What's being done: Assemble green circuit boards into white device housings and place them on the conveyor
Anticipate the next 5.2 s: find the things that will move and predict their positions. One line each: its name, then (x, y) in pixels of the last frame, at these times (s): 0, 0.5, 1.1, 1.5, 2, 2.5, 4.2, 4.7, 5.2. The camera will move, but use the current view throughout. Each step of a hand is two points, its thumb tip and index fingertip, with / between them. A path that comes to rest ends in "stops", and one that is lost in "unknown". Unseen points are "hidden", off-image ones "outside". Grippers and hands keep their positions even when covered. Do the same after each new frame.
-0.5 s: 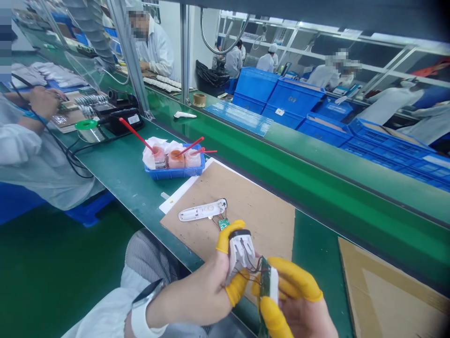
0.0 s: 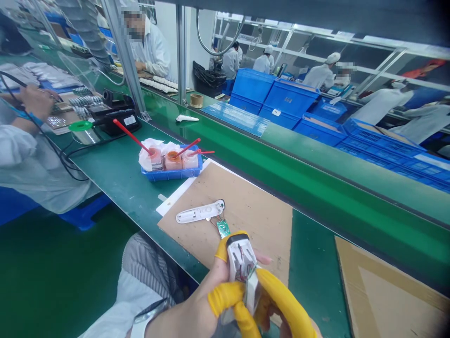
white device housing: (240, 272) (240, 285) (242, 299) (242, 299) (229, 255) (241, 253) (314, 159) (398, 214) (398, 214)
green circuit board: hidden hidden (249, 291) (247, 287) (230, 250) (242, 249) (316, 153) (401, 209) (401, 209)
white device housing: (187, 118) (187, 118) (187, 118) (187, 118) (187, 118) (187, 118) (187, 118) (260, 128) (256, 158)
left hand: (229, 264)/(255, 259) (229, 252)/(256, 255) (238, 236)/(265, 248) (261, 251)/(259, 246) (242, 232)/(247, 242) (255, 231)/(262, 246) unknown

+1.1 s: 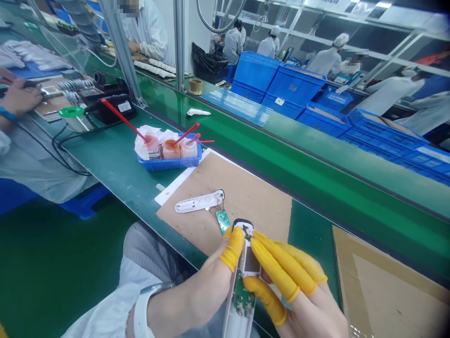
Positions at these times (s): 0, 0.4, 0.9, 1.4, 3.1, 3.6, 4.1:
white device housing: (240, 284) (240, 285) (227, 243) (240, 241) (320, 147) (410, 203) (410, 203)
green circuit board: (247, 277) (245, 273) (229, 239) (241, 238) (323, 141) (414, 198) (414, 198)
white device housing: (198, 112) (198, 112) (198, 112) (198, 112) (198, 112) (261, 117) (256, 148)
left hand: (238, 225)/(265, 237) (262, 241)/(258, 235) (242, 221)/(247, 231) (256, 221)/(261, 235) unknown
right hand: (253, 283)/(266, 250) (252, 268)/(255, 244) (236, 260)/(220, 240) (242, 258)/(245, 238) (298, 158)/(304, 156) (245, 140)/(248, 137) (247, 167)/(252, 168)

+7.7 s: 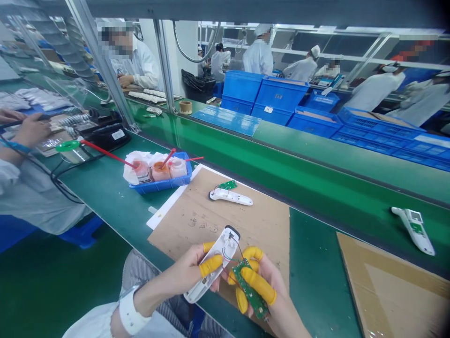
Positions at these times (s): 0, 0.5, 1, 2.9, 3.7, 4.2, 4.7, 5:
white device housing: (212, 264) (212, 268) (218, 276) (221, 274) (231, 275) (229, 277) (230, 305) (232, 310)
green circuit board: (250, 289) (247, 289) (246, 315) hidden hidden (236, 287) (233, 299) (234, 304)
left hand: (227, 259)/(223, 271) (220, 252)/(221, 270) (223, 268)/(226, 286) (227, 257)/(230, 261) (222, 275)/(245, 267) (214, 259)/(239, 257) (219, 249)/(244, 252) (226, 250)/(247, 258)
right hand: (241, 267)/(239, 266) (252, 265)/(233, 265) (250, 301)/(224, 289) unknown

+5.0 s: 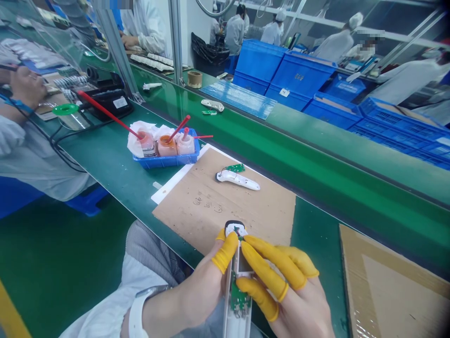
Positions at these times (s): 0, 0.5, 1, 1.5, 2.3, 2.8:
white device housing: (238, 284) (238, 288) (238, 276) (234, 275) (237, 258) (295, 173)
green circuit board: (241, 279) (240, 276) (241, 258) (238, 254) (238, 254) (298, 167)
left hand: (243, 230)/(257, 239) (250, 240)/(253, 238) (260, 231)/(253, 242) (250, 228)/(246, 239) (247, 246)/(246, 246) (236, 208)/(250, 199)
right hand: (250, 274)/(247, 255) (248, 268)/(247, 252) (251, 295)/(238, 288) (255, 302)/(237, 294) (241, 268)/(231, 247) (294, 164)/(293, 166)

